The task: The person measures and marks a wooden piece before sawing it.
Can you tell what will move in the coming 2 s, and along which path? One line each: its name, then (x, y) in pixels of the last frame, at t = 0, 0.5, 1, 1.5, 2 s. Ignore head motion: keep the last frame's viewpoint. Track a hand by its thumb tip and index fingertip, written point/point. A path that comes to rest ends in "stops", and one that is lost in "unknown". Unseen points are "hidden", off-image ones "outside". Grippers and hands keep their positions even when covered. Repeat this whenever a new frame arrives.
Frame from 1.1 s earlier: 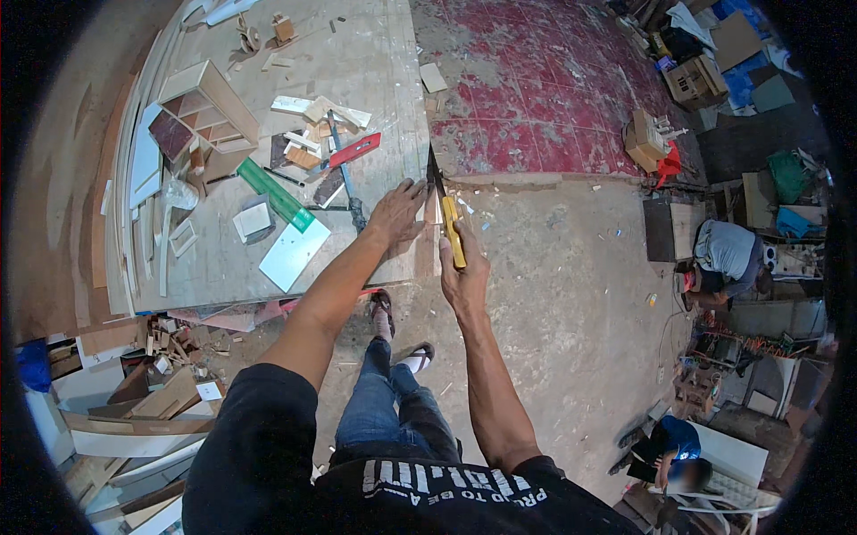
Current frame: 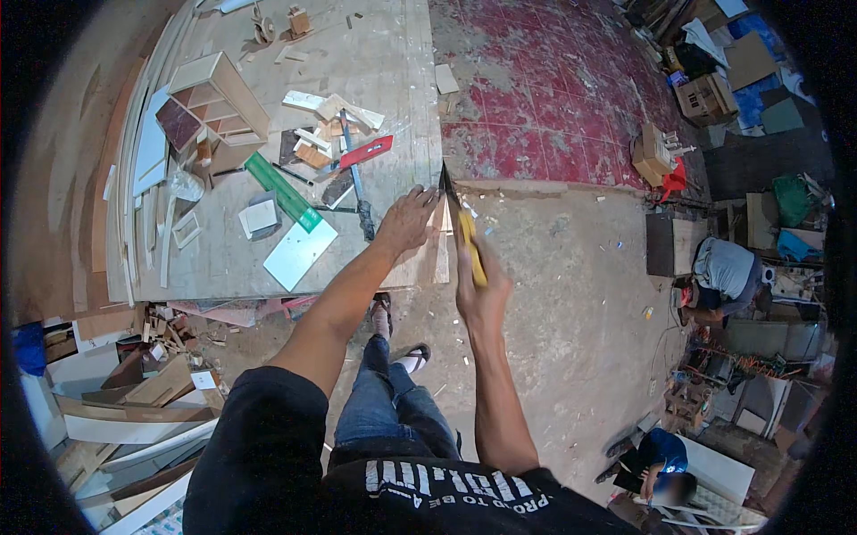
hand saw with yellow handle: (465, 225) (471, 206) (468, 237) (469, 219) (469, 242)
right hand: (467, 249)/(478, 232) (471, 236)/(480, 223) (468, 260)/(476, 246) (470, 248)/(478, 236) (468, 272)/(477, 256)

